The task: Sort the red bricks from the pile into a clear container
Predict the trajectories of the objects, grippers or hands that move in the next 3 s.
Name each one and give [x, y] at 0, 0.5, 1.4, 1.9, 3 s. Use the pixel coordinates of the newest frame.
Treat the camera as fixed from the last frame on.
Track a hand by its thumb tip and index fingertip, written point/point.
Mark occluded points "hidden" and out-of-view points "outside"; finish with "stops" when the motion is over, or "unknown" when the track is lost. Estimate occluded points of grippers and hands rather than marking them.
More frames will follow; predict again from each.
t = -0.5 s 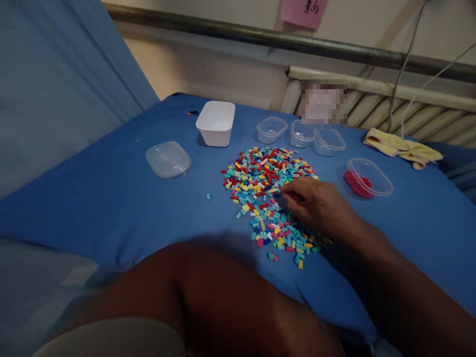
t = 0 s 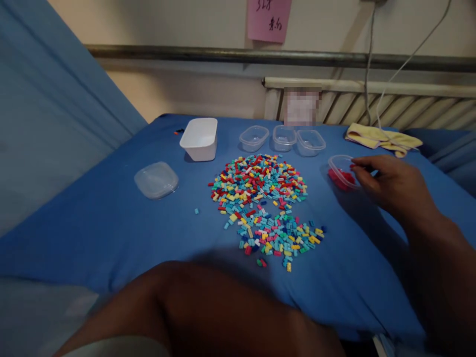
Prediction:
right hand: [356, 168]/[352, 162] [313, 207]/[303, 205] [303, 199]/[296, 201] [301, 199]/[294, 202] [309, 194]/[301, 192]

